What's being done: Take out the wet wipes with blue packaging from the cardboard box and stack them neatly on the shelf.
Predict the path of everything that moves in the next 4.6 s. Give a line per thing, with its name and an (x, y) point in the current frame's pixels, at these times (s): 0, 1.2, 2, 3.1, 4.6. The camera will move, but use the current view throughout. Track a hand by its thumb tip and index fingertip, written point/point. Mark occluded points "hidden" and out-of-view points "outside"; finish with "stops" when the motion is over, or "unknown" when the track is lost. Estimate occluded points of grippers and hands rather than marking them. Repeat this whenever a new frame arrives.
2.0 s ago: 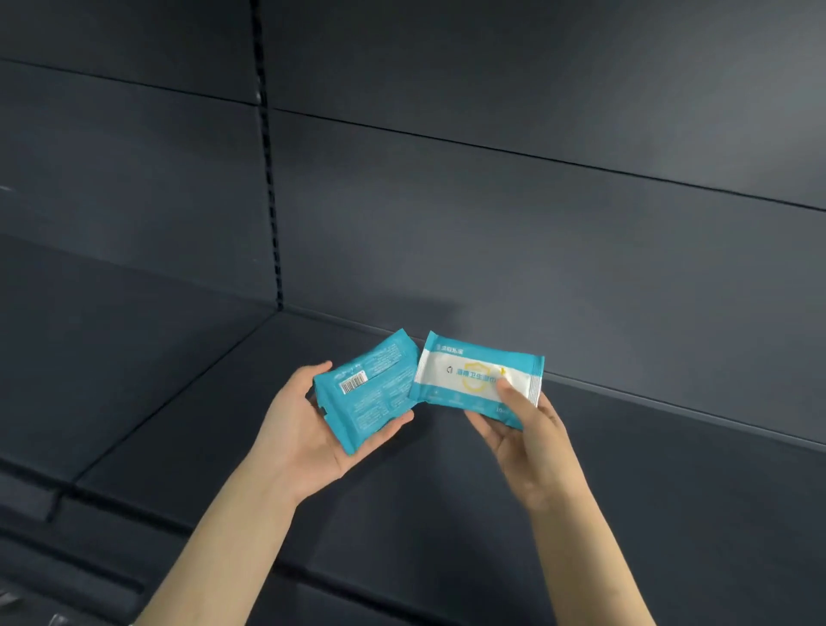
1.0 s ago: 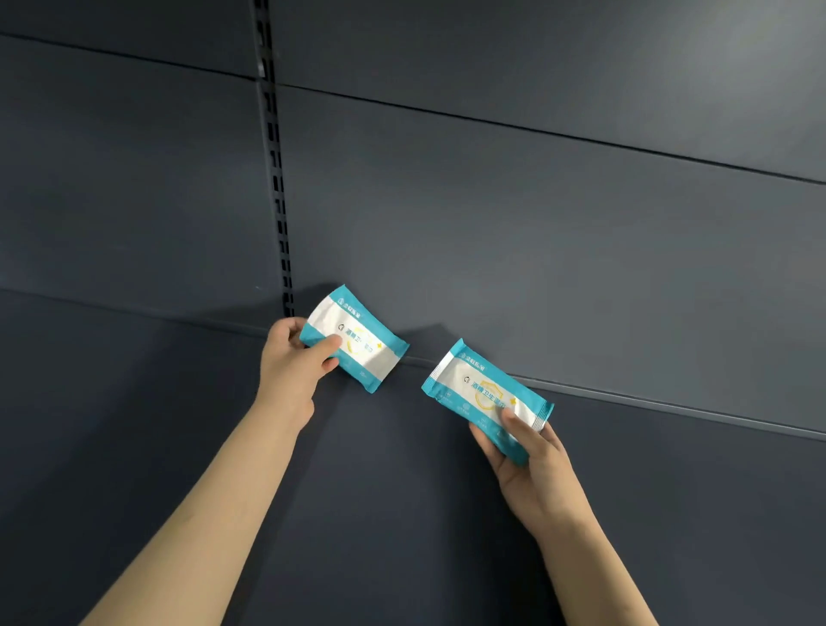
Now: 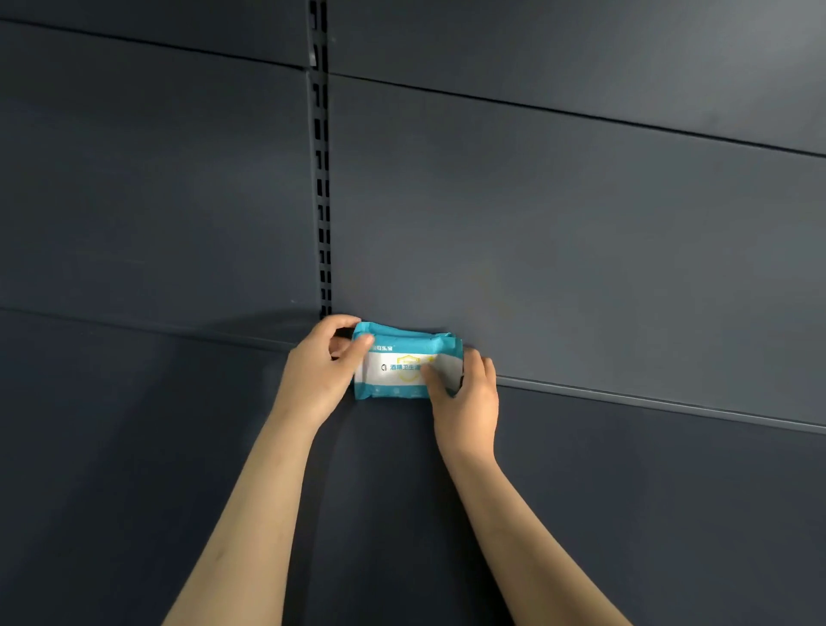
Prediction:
left hand: (364, 338)/(361, 319) (357, 349)/(339, 320) outside unknown
right hand: (429, 362)/(448, 360) (461, 388)/(476, 376) unknown

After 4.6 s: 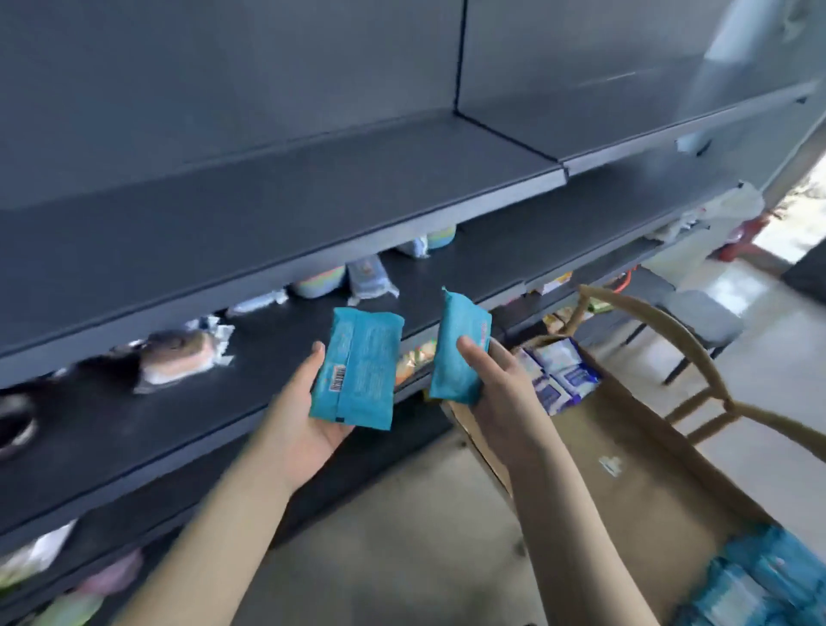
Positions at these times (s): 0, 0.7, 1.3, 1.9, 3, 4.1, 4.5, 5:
teal wet wipes pack: (357, 368) outside outside outside outside outside hidden hidden
teal wet wipes pack: (461, 348) outside outside outside outside outside outside outside
left hand: (325, 345)/(356, 352) outside outside outside outside outside outside (83, 251)/(79, 222)
right hand: (454, 340)/(445, 334) outside outside outside outside outside outside (226, 269)/(248, 231)

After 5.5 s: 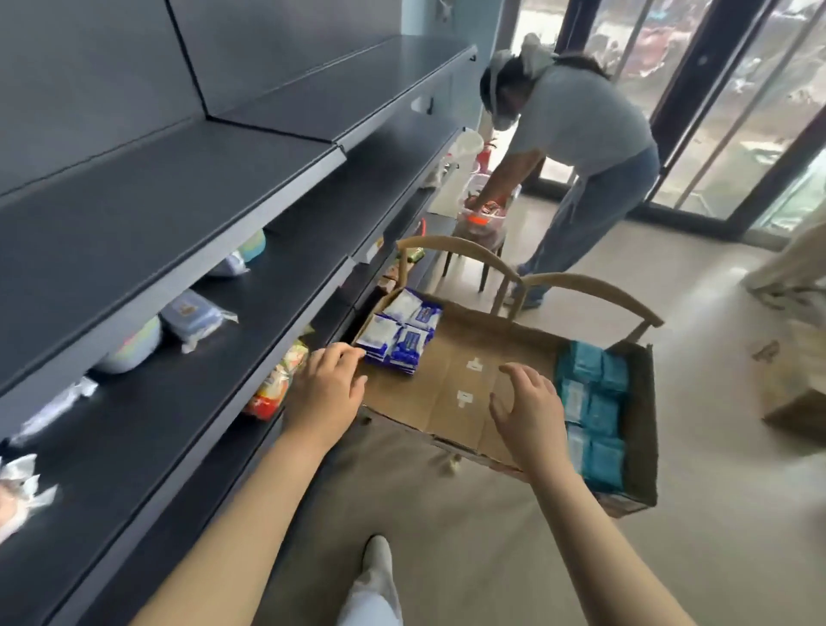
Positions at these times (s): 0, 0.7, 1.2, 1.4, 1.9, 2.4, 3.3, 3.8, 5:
teal wet wipes pack: (573, 400) (573, 400) (576, 399) (576, 402) (545, 360) (360, 343) hidden hidden hidden
teal wet wipes pack: (603, 414) (603, 414) (605, 412) (604, 412) (592, 367) (417, 322) outside outside hidden
left hand: (360, 381)/(359, 357) (542, 368)/(539, 360) (572, 402)/(553, 395) (567, 407)/(556, 404) (537, 369)/(529, 369) (342, 371)/(335, 376) unknown
right hand: (491, 397)/(499, 366) (621, 403)/(634, 397) (599, 409)/(619, 410) (594, 411)/(616, 409) (596, 355)/(590, 356) (411, 306)/(389, 324) outside outside outside

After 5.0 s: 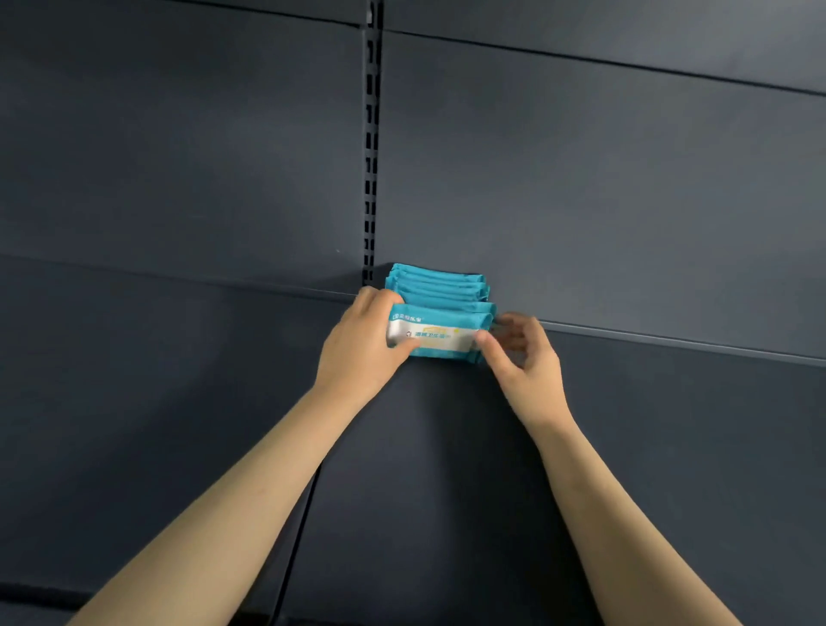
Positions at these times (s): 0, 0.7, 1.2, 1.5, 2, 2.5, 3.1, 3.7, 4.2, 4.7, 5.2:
teal wet wipes pack: (440, 333) (436, 329) (417, 326) stops
left hand: (416, 338)/(399, 305) (396, 339)/(399, 290) (400, 327)/(402, 270) (521, 352)/(531, 310) outside outside unknown
right hand: (479, 332)/(491, 324) (469, 360)/(491, 322) (529, 357)/(544, 329) (737, 424)/(764, 386) outside unknown

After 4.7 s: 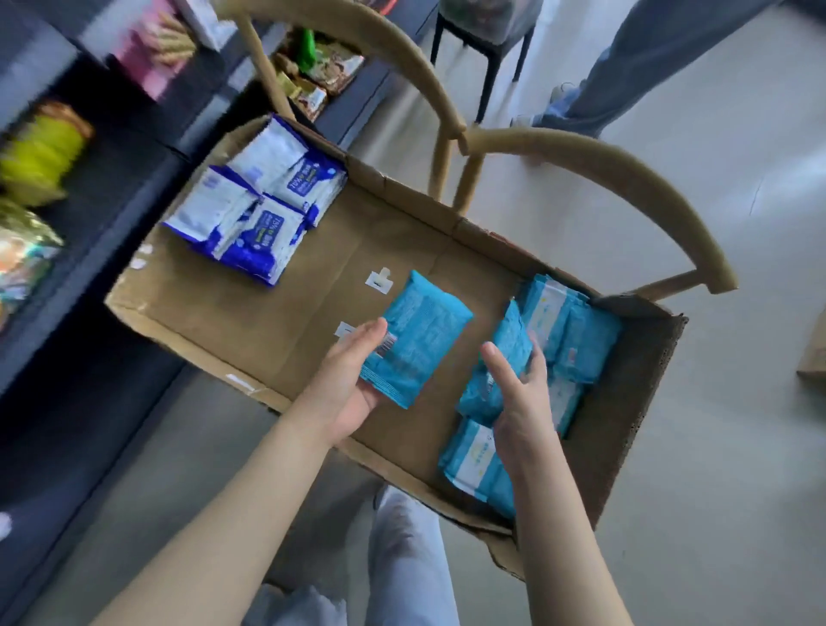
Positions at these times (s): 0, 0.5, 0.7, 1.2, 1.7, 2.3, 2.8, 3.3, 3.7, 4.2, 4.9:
teal wet wipes pack: (499, 364) outside hidden hidden hidden hidden hidden hidden hidden hidden hidden

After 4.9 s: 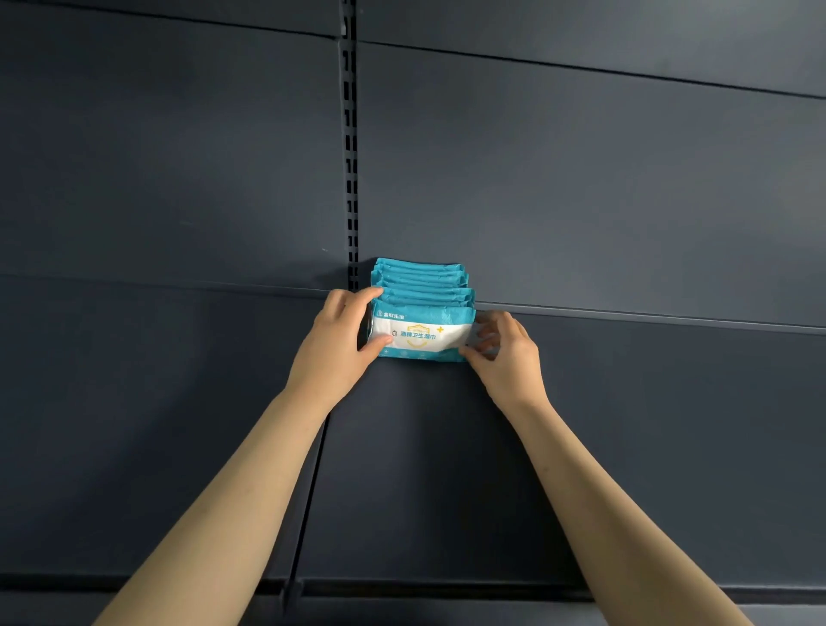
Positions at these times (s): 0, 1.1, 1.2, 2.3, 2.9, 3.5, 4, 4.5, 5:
teal wet wipes pack: (421, 333) hidden hidden hidden hidden hidden hidden (804, 549) (804, 549)
left hand: (387, 337)/(378, 287) outside outside outside outside outside outside outside outside

